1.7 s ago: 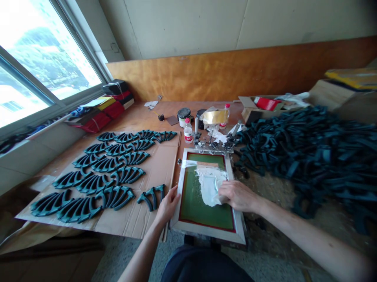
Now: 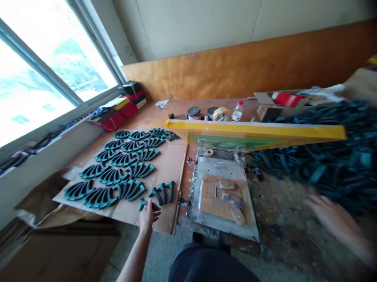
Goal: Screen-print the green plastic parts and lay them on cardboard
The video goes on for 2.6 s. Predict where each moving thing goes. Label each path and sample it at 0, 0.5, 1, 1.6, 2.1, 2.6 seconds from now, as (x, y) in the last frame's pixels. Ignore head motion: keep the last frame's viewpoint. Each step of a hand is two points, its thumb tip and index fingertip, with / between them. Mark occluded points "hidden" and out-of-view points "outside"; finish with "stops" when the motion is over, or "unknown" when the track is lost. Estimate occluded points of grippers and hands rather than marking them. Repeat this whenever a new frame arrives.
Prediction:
screen-printing frame with green mesh: (242, 138) (242, 138) (222, 192) (216, 195) (216, 196) (234, 160)
ink-covered squeegee: (227, 138) (227, 138) (227, 138) (221, 199) (222, 193) (227, 134)
green plastic part: hidden (239, 193) hidden hidden hidden (226, 192)
left hand: (154, 197)/(159, 204) (167, 174)/(168, 180) (179, 174)/(186, 175) (187, 193)/(185, 185) (187, 192)/(185, 184) (173, 146)/(184, 150)

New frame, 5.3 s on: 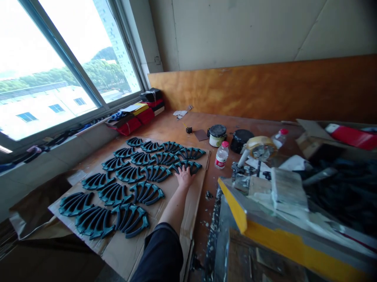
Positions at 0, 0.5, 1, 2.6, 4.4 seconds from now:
screen-printing frame with green mesh: (300, 223) (307, 207) (246, 267) (284, 209) (255, 258)
left hand: (194, 175)/(190, 168) (213, 183)/(218, 192) (212, 248)/(211, 234) (213, 204)/(224, 202) (209, 246)/(215, 238)

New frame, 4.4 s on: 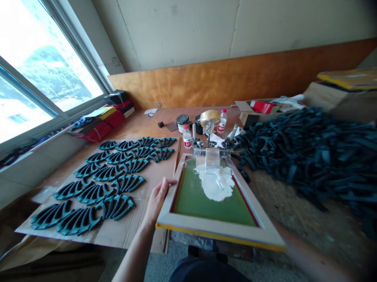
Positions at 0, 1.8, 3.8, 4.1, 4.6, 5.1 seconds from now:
screen-printing frame with green mesh: (212, 194) (221, 143) (212, 199) (209, 202) stops
ink-covered squeegee: (213, 158) (213, 158) (213, 158) (210, 173) (214, 194) (212, 167)
green plastic part: hidden (217, 196) hidden (155, 202) stops
left hand: (168, 180)/(176, 181) (160, 144)/(172, 144) (173, 182)/(178, 181) (180, 197)/(177, 188) (180, 196)/(178, 189) (177, 190)/(177, 185)

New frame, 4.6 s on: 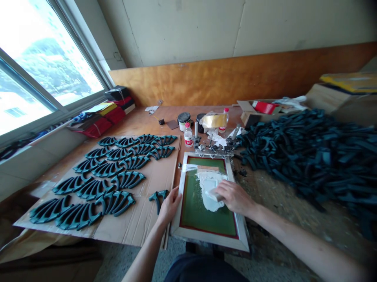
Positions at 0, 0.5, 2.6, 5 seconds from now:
screen-printing frame with green mesh: (209, 201) (212, 202) (215, 195) (225, 140)
ink-covered squeegee: (216, 193) (215, 165) (215, 160) (215, 160)
left hand: (180, 194)/(179, 187) (179, 188)/(178, 183) (173, 178)/(178, 177) unknown
right hand: (221, 197)/(219, 201) (214, 166)/(211, 152) unknown

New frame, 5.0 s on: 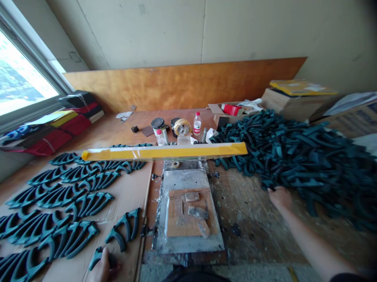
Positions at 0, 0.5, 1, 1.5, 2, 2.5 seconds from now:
screen-printing frame with green mesh: (174, 153) (174, 153) (178, 215) (180, 213) (180, 214) (179, 184)
ink-covered squeegee: (184, 141) (184, 141) (184, 141) (193, 210) (192, 203) (186, 153)
green plastic part: (270, 186) (206, 197) hidden hidden hidden (191, 206)
right hand: (269, 184)/(270, 184) (213, 199)/(207, 191) unknown

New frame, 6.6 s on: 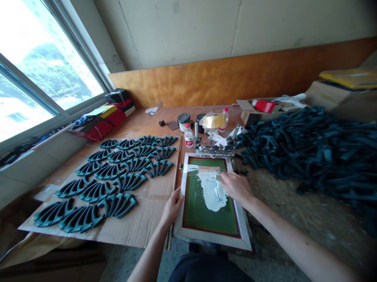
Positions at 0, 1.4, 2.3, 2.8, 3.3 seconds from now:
screen-printing frame with green mesh: (211, 201) (226, 144) (232, 138) (232, 138) (216, 195)
ink-covered squeegee: (220, 182) hidden (216, 137) stops
green plastic part: hidden (220, 196) (163, 197) (170, 198) hidden
left hand: (182, 196)/(181, 187) (167, 143)/(178, 147) (160, 209)/(167, 202) (168, 163)/(173, 166) (178, 181)/(181, 179)
right hand: (223, 180)/(221, 180) (233, 182)/(237, 184) (250, 157)/(251, 151) (234, 194)/(220, 188) (243, 181)/(238, 177)

